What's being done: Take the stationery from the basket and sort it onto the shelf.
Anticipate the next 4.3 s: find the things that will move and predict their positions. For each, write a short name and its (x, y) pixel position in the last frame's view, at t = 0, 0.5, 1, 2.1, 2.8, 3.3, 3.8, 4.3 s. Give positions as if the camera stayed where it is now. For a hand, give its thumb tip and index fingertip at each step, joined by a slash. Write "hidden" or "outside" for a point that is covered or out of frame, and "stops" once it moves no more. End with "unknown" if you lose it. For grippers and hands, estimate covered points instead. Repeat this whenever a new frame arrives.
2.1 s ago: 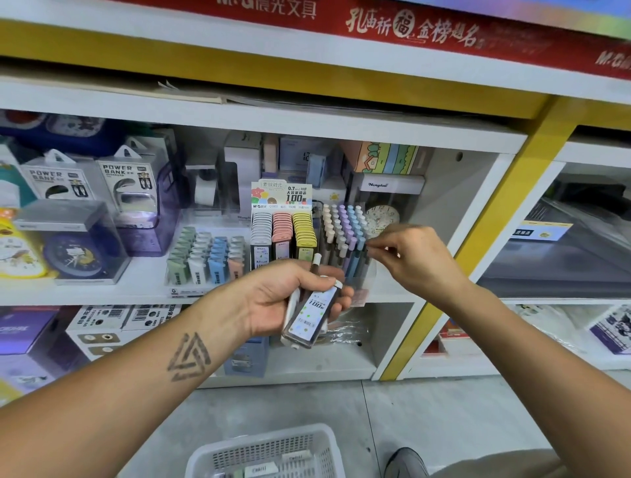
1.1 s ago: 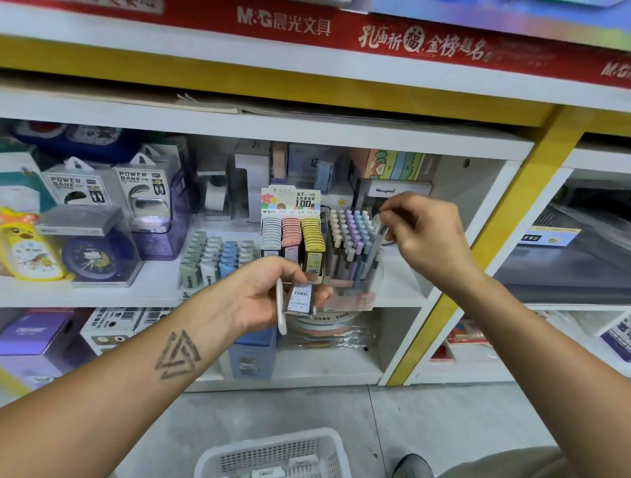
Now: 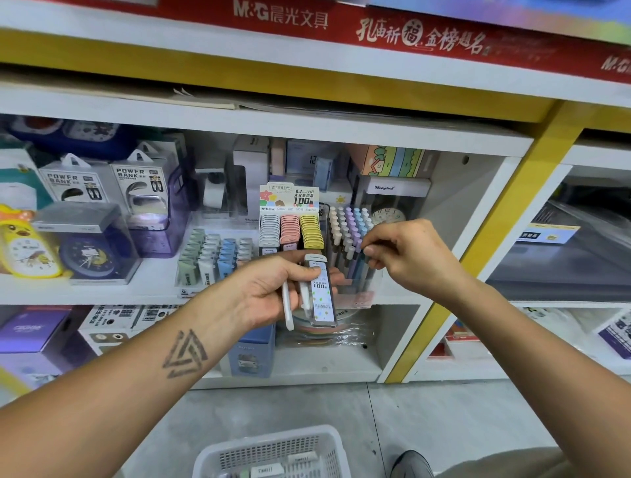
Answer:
pencil lead refill case: (320, 290) (324, 287) (322, 284) (282, 244) hidden hidden hidden hidden
white eraser: (305, 296) (309, 296) (305, 293) (227, 272) (233, 254) (274, 233) (240, 223) hidden
white eraser: (288, 305) (290, 305) (285, 306) (209, 278) (220, 275) (189, 292) (119, 277) (162, 268)
left hand: (319, 281)/(329, 264) (323, 277)/(335, 267) (318, 273)/(327, 267) (226, 259)/(238, 247) (234, 237)/(246, 218) (225, 246)/(219, 252) (125, 257)/(126, 239) (160, 254)/(154, 232)
right hand: (374, 243)/(367, 249) (381, 238)/(374, 243) (370, 253)/(374, 253) (293, 221)/(292, 215) (236, 265)/(240, 254) (291, 233)/(289, 222) (257, 213)/(252, 208) (249, 221)/(238, 221)

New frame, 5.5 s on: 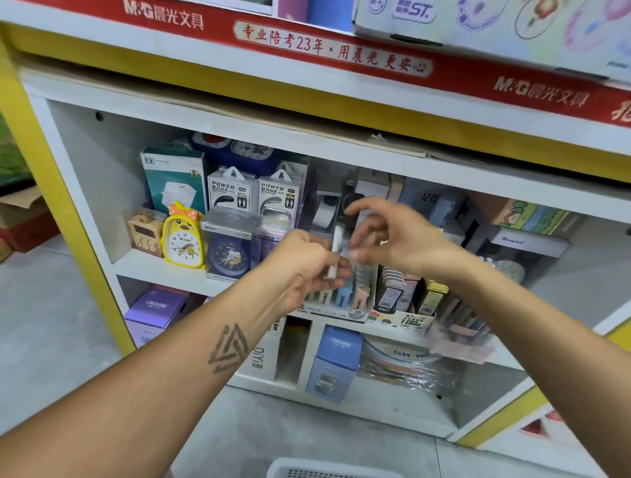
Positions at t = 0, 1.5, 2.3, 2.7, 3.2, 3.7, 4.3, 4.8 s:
blue eraser: hidden hidden outside outside outside outside outside (419, 458)
green eraser: hidden hidden outside hidden hidden hidden outside (383, 440)
left hand: (339, 264)/(336, 251) (338, 317)/(347, 278) (345, 432)/(341, 426) outside outside outside outside (395, 458)/(397, 461)
right hand: (348, 256)/(341, 217) (373, 253)/(364, 248) (412, 444)/(394, 441) outside outside outside outside (397, 453)/(397, 459)

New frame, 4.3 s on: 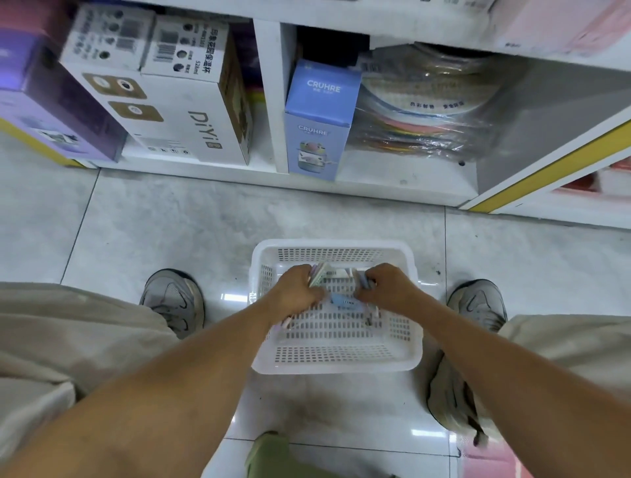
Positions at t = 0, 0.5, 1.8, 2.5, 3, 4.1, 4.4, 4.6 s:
blue eraser: (365, 281) (439, 220) outside outside hidden hidden hidden hidden
green eraser: (317, 275) (384, 203) hidden hidden hidden hidden hidden hidden
pale pink mechanical pencil: (365, 299) (426, 256) hidden hidden hidden hidden hidden hidden
left hand: (323, 290)/(321, 282) (401, 225)/(403, 229) outside outside outside outside outside outside
right hand: (357, 292)/(373, 295) (404, 219)/(404, 226) outside outside outside unknown

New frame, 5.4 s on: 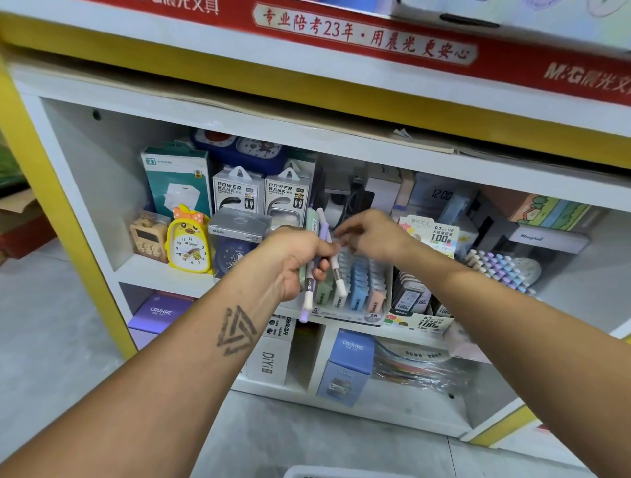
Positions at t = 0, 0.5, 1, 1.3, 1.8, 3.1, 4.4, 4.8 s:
green eraser: (312, 225) (345, 223) (407, 252) (432, 267) (438, 274) (438, 258) (413, 260) (425, 255)
green eraser: hidden hidden (398, 309) (423, 318) (426, 325) (412, 309) (407, 306) (426, 302)
pale pink mechanical pencil: (334, 264) (378, 246) (504, 278) (508, 302) (496, 317) hidden hidden hidden
pale pink mechanical pencil: (310, 284) (339, 291) (409, 315) (434, 319) (440, 321) (510, 287) (493, 315) hidden
purple mechanical pencil: (312, 270) (344, 279) (414, 318) (439, 324) (445, 328) (436, 313) (462, 305) (484, 275)
left hand: (339, 254)/(337, 251) (374, 255)/(372, 253) (447, 291)/(451, 290) (463, 300)/(460, 292) (472, 308)/(473, 308) (469, 296)/(470, 298) (451, 284)/(451, 285) (470, 279)/(471, 276)
right hand: (345, 238)/(335, 236) (403, 273)/(396, 261) (555, 246)/(544, 235) (513, 285)/(520, 279) (500, 298)/(497, 298) (504, 265)/(498, 230) (491, 296)/(499, 300) (538, 290)/(536, 282)

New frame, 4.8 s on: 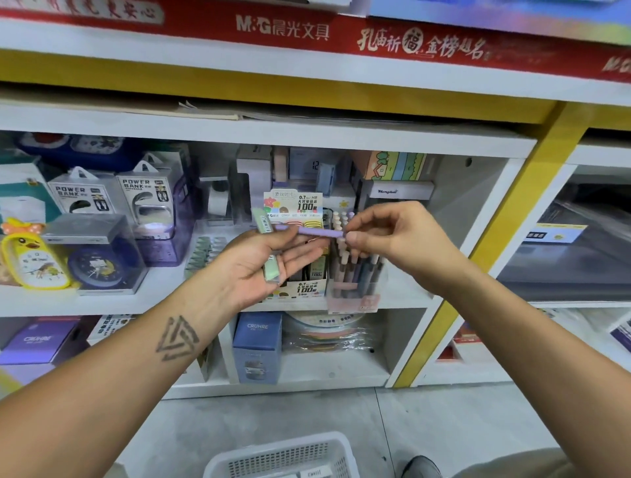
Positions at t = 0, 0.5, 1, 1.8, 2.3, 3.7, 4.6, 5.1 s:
green eraser: (262, 223) (313, 257) (315, 261) (282, 228) (241, 239) (205, 241) hidden hidden
green eraser: (271, 267) (289, 285) (288, 288) (251, 287) (186, 275) (154, 254) (205, 216) (206, 233)
purple mechanical pencil: (315, 232) (373, 256) (365, 266) hidden hidden hidden hidden hidden
left hand: (305, 238)/(313, 235) (325, 256)/(338, 269) (323, 258)/(329, 262) (296, 243)/(298, 242) (224, 237)/(225, 238) (153, 238)/(161, 232) (184, 243)/(181, 234) (184, 291)/(201, 273)
right hand: (356, 235)/(355, 228) (384, 234)/(387, 227) (370, 249)/(367, 246) (291, 248)/(301, 241) (255, 247)/(253, 233) (210, 232)/(203, 231) (225, 205)/(223, 199) (212, 221)/(207, 218)

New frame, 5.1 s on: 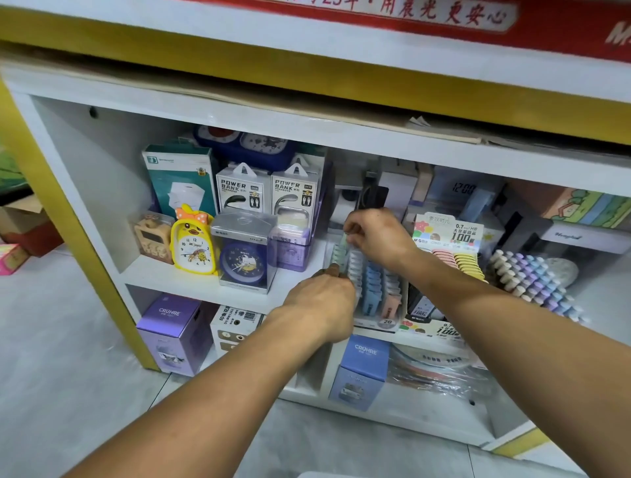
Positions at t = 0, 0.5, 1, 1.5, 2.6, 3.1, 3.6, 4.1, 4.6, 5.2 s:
white eraser: hidden hidden outside outside hidden outside (460, 447) (478, 309) (439, 295) (387, 247)
white eraser: hidden hidden outside outside hidden hidden (474, 454) (487, 306) (446, 293) (395, 244)
blue eraser: hidden hidden outside outside hidden outside (512, 471) (530, 323) (501, 302) (479, 274)
left hand: (332, 310)/(342, 291) (335, 312)/(343, 291) (358, 310)/(367, 296) outside outside outside (490, 471)/(501, 456) (506, 333)/(502, 319) (470, 308)/(469, 304) (411, 256)/(405, 258)
right hand: (352, 235)/(347, 232) (349, 238)/(345, 237) (385, 273)/(370, 265) outside outside outside outside/(479, 440) (532, 318)/(520, 297) (518, 302)/(511, 288) (497, 269)/(496, 258)

